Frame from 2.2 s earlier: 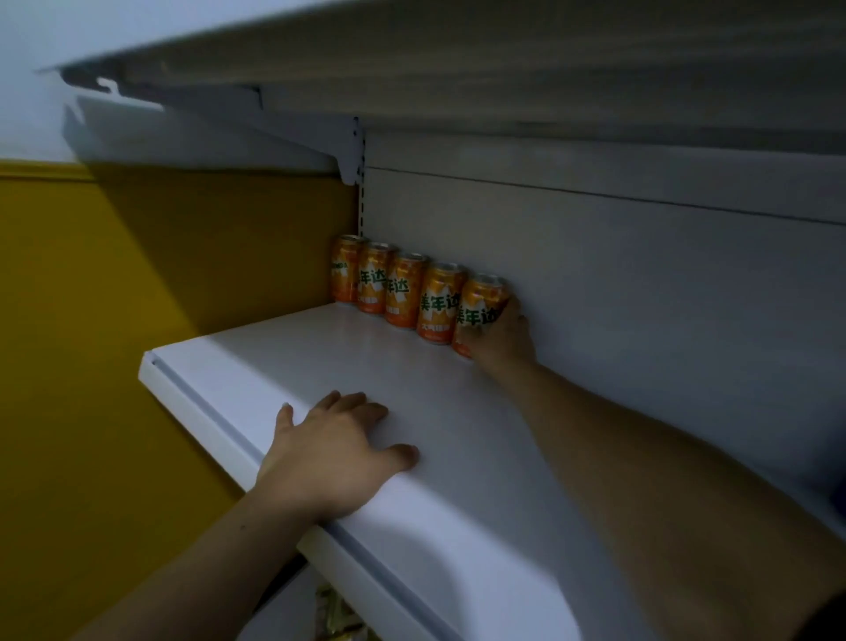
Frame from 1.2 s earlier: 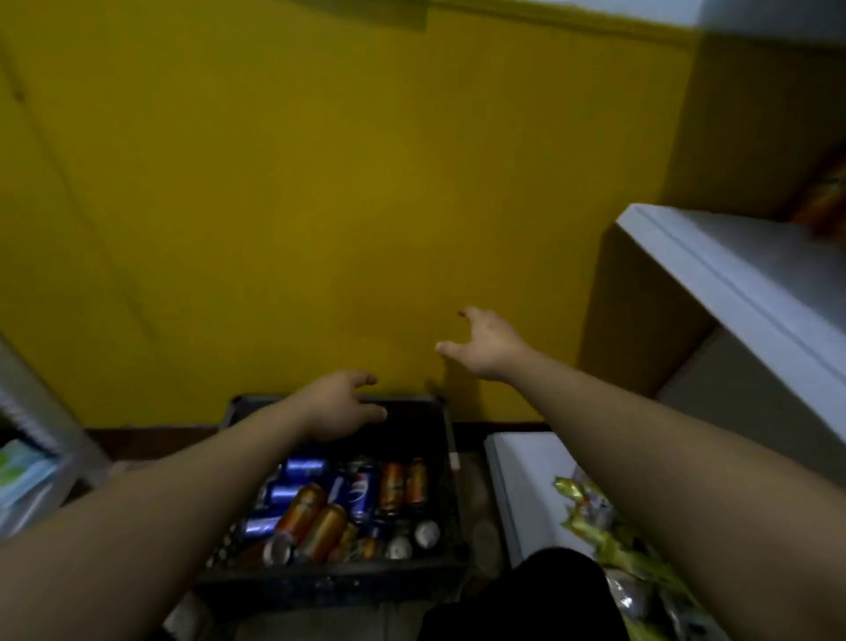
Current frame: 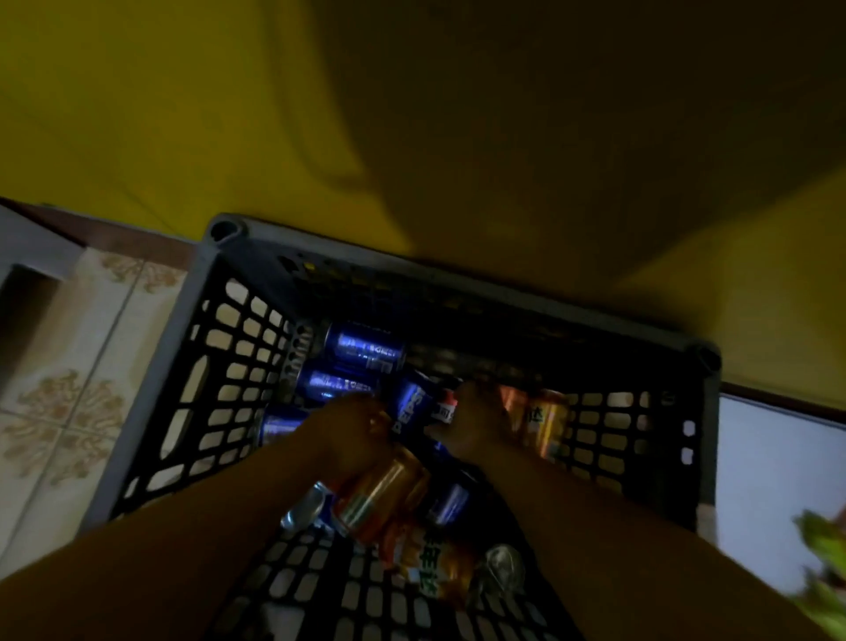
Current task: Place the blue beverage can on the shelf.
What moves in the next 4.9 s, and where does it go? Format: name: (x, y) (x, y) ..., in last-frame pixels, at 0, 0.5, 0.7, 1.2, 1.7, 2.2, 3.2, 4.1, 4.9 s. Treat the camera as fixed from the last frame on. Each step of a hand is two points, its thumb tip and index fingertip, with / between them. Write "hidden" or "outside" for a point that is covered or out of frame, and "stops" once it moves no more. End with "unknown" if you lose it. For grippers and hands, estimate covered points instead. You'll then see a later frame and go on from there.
blue Pepsi can: (449, 404) (453, 423) (504, 413) hidden hidden hidden hidden hidden hidden
left hand: (394, 440)/(387, 419) (421, 459)/(400, 428) (488, 491)/(444, 366) unknown
right hand: (428, 421)/(466, 379) (447, 417)/(469, 405) (508, 396)/(548, 354) unknown

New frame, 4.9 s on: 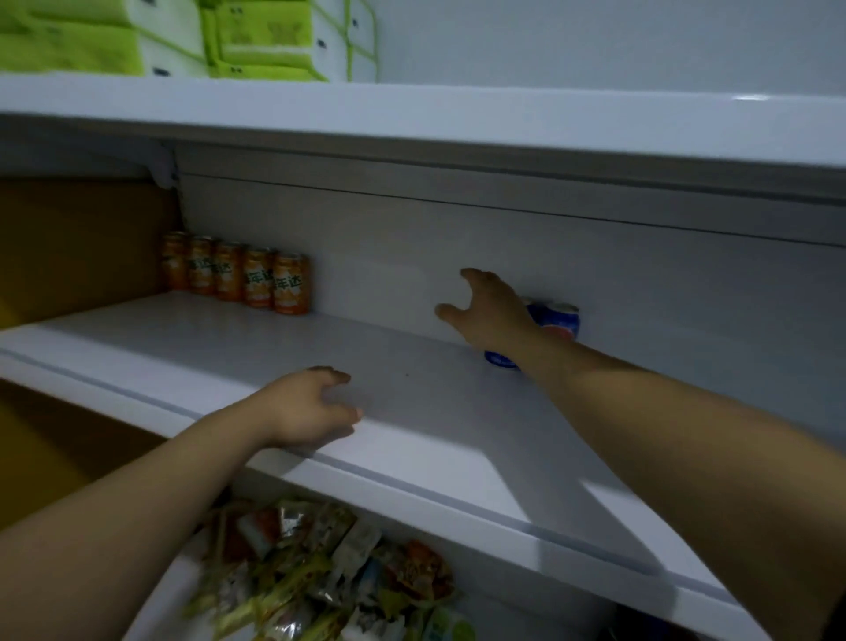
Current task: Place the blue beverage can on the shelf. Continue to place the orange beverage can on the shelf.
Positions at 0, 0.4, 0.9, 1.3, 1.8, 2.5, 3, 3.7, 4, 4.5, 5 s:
orange Mirinda can: hidden hidden outside outside outside outside outside (226, 343) (307, 335) (280, 308) (205, 290)
left hand: (366, 408)/(352, 369) (49, 532)/(24, 482) outside outside outside outside outside (235, 392)/(224, 346) (266, 379)/(254, 368) (260, 369)/(243, 349) (162, 342)/(141, 323)
right hand: (434, 304)/(462, 266) (80, 415)/(122, 350) outside outside outside outside outside (212, 336)/(236, 301) (294, 336)/(311, 295) (267, 307)/(292, 272) (193, 288)/(221, 252)

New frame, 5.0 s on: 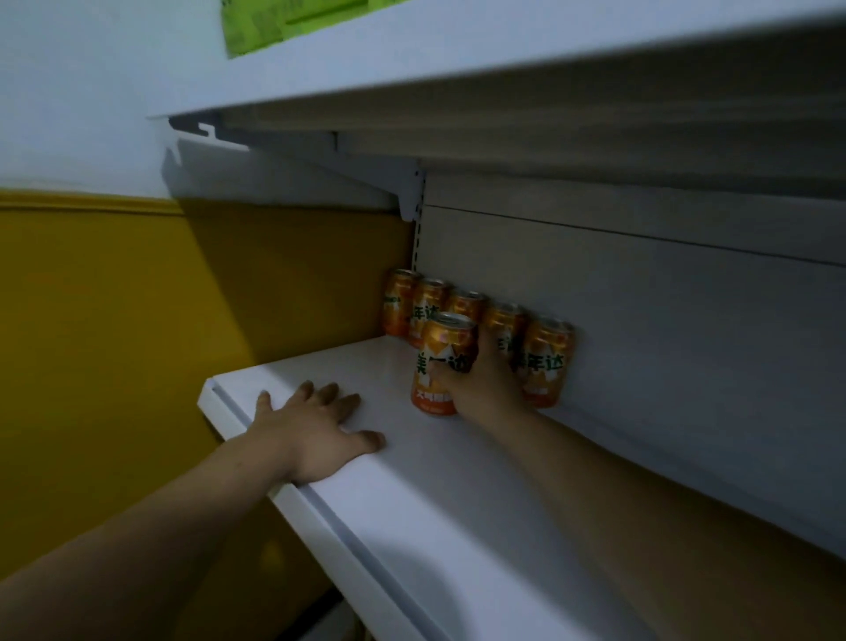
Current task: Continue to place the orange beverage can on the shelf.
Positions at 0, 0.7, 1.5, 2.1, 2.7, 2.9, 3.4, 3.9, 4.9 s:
orange Mirinda can: (444, 363) (375, 314) (369, 308) stops
orange Mirinda can: outside outside outside outside outside outside outside outside (244, 601)
left hand: (386, 432)/(361, 389) (383, 427)/(361, 381) (376, 425)/(361, 391) outside outside outside outside outside outside/(216, 545)
right hand: (429, 358)/(466, 311) (359, 310)/(396, 284) (351, 325)/(399, 298) outside/(64, 506) outside outside outside outside (196, 603)/(275, 464)

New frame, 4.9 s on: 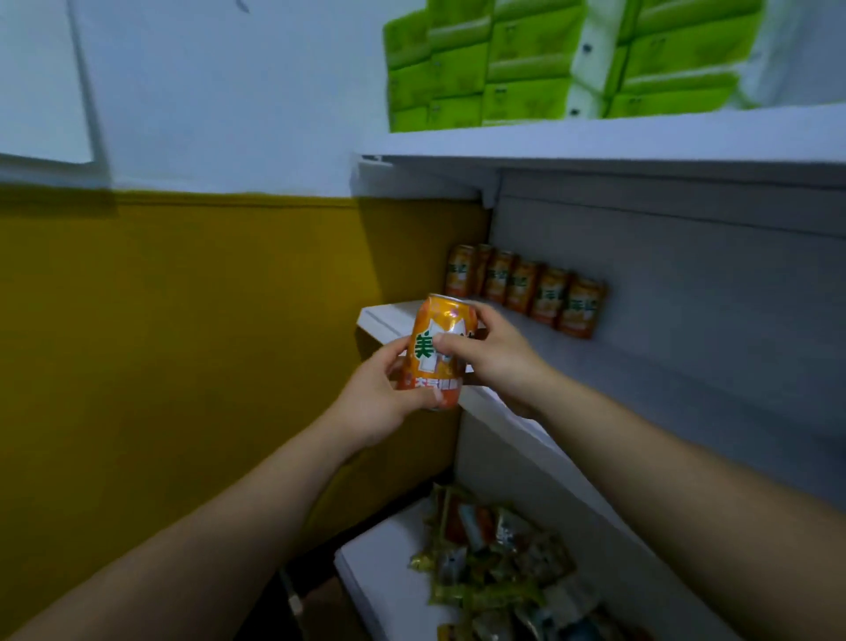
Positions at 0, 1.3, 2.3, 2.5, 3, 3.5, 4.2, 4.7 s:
orange Mirinda can: (439, 350) (496, 291) (484, 277) stops
left hand: (444, 396)/(422, 338) (490, 346)/(478, 330) (486, 349)/(477, 330) (487, 350)/(477, 330) (320, 464)/(303, 425) outside outside outside
right hand: (429, 339)/(445, 309) (481, 297)/(518, 264) (471, 290)/(504, 275) (473, 293)/(487, 285) (314, 373)/(343, 343) (154, 637)/(188, 585) outside outside/(186, 597)

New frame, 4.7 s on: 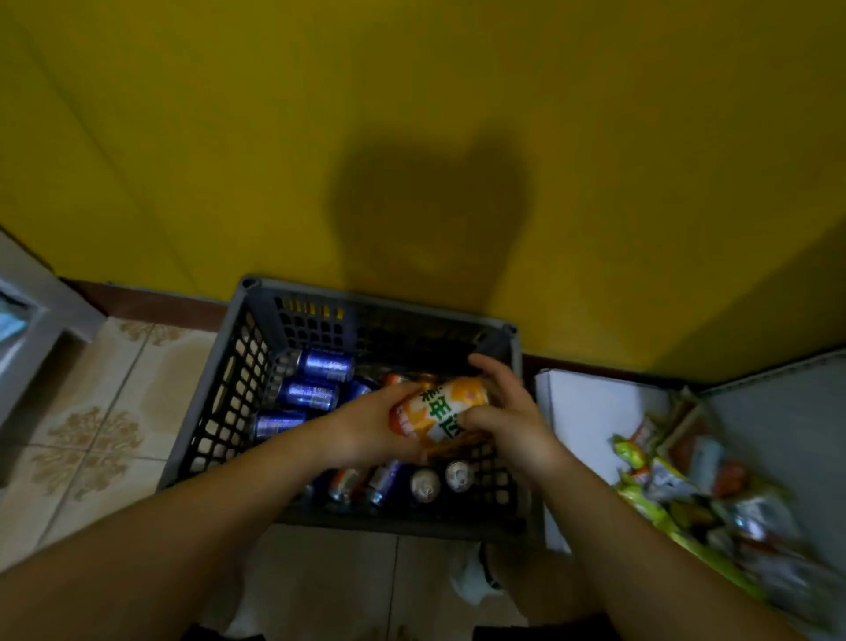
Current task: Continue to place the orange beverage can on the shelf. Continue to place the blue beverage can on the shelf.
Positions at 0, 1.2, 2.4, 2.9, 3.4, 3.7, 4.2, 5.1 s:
orange Mirinda can: (440, 410) hidden outside outside outside stops

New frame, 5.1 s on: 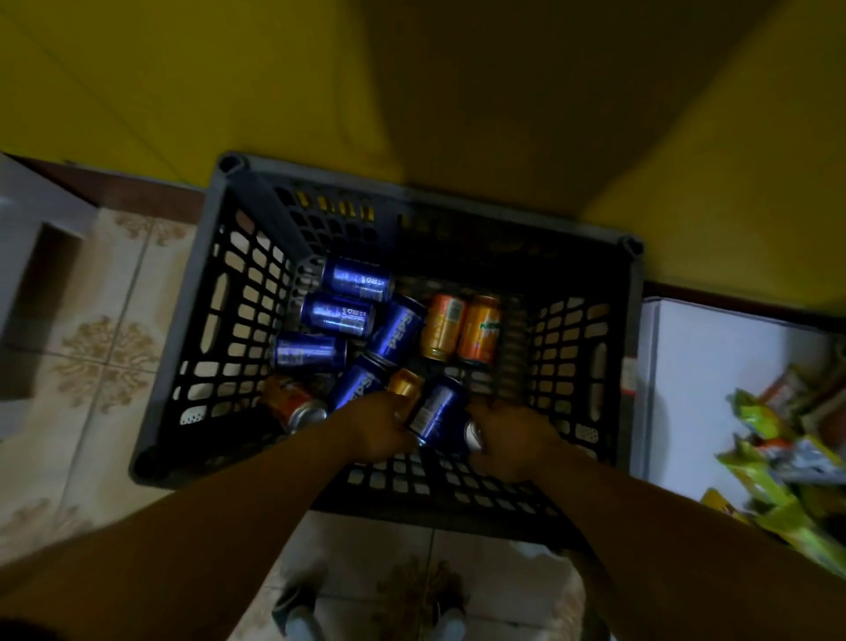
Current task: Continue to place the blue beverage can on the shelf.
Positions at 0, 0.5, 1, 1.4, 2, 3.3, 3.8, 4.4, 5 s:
blue Pepsi can: (472, 431) (642, 520) hidden hidden hidden hidden hidden hidden hidden
left hand: (418, 437)/(410, 402) (570, 569)/(590, 436) unknown
right hand: (470, 455)/(468, 409) (688, 471)/(721, 333) unknown

